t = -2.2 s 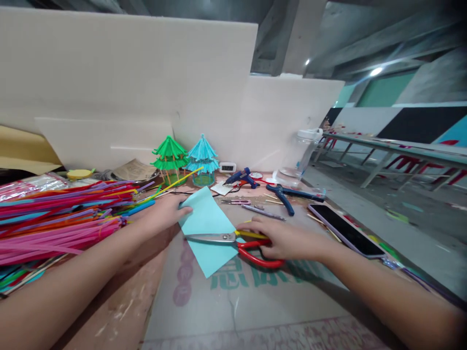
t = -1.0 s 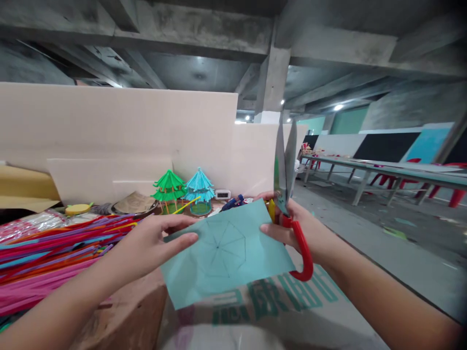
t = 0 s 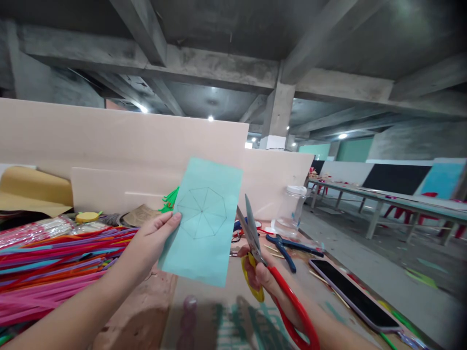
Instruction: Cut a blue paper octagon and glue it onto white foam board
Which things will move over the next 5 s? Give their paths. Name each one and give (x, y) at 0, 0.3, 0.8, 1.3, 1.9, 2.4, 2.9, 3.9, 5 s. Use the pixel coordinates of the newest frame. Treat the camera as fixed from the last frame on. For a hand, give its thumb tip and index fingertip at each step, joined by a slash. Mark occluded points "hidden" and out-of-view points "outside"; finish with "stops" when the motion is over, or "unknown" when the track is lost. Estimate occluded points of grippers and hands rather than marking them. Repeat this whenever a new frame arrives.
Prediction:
light blue paper with drawn octagon: (202, 222) (204, 223) (205, 221) (207, 220) (212, 227) (213, 228) (213, 229) (213, 232) (217, 235)
scissors with red and yellow handles: (260, 261) (258, 267) (254, 271) (253, 267) (256, 266) stops
left hand: (188, 213)/(191, 223) (190, 216)/(192, 223) (190, 216)/(189, 223) (194, 219)/(195, 221) (197, 229)/(204, 223) (200, 231)/(205, 227) (203, 231)/(204, 227) (201, 233)/(205, 227) (205, 237)/(210, 232)
right hand: (256, 260)/(241, 256) (252, 268)/(237, 264) (249, 282)/(235, 270) (246, 275)/(236, 270) (256, 276)/(241, 282) (252, 272)/(242, 282) (252, 271)/(241, 273) (248, 270)/(241, 275) (245, 271)/(240, 271)

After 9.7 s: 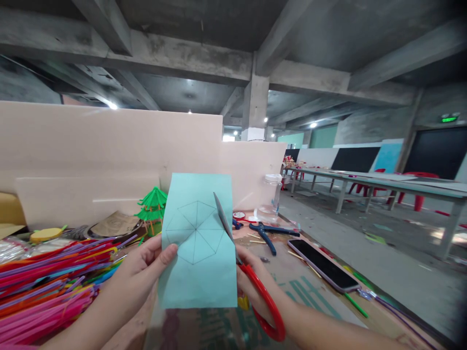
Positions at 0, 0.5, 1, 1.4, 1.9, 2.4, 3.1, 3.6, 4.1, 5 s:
light blue paper with drawn octagon: (198, 239) (198, 240) (198, 241) (201, 243) (199, 242) (192, 246) (183, 246) (187, 252) (198, 254) (199, 253)
left hand: (183, 244)/(191, 237) (182, 246)/(191, 236) (184, 247)/(192, 237) (186, 246)/(195, 239) (185, 245)/(192, 239) (178, 239)/(185, 235) (169, 237)/(176, 227) (177, 238)/(182, 230) (186, 248)/(189, 238) (186, 249)/(188, 240)

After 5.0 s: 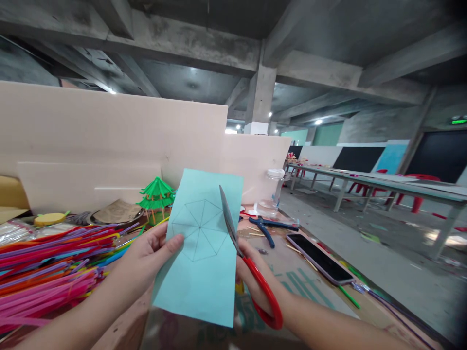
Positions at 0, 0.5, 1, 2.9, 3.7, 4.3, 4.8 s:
light blue paper with drawn octagon: (201, 242) (200, 242) (201, 240) (205, 276) (201, 263) (208, 292) (170, 272)
scissors with red and yellow handles: (239, 251) (239, 251) (239, 251) hidden (262, 246) (266, 241) (259, 243)
left hand: (189, 237)/(190, 230) (191, 238)/(192, 229) (191, 238)/(194, 228) (198, 260)/(199, 259) (186, 251)/(186, 246) (198, 276)/(197, 271) (162, 245)/(161, 239)

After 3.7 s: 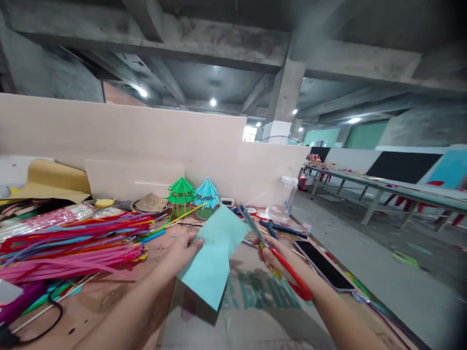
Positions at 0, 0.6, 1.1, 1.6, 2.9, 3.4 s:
light blue paper with drawn octagon: (215, 252) (220, 274) (192, 255) (175, 214) (205, 248) (204, 250)
scissors with red and yellow handles: (266, 245) (270, 242) (264, 242) (249, 256) (248, 260) (246, 260)
left hand: (205, 240)/(204, 237) (212, 260)/(212, 257) (186, 233)/(185, 229) (165, 209)/(164, 216) (198, 232)/(193, 240) (198, 232)/(194, 239)
right hand: (259, 246)/(254, 247) (254, 246)/(256, 235) (252, 244)/(254, 236) (247, 259)/(238, 258) (245, 267)/(236, 264) (244, 267)/(237, 265)

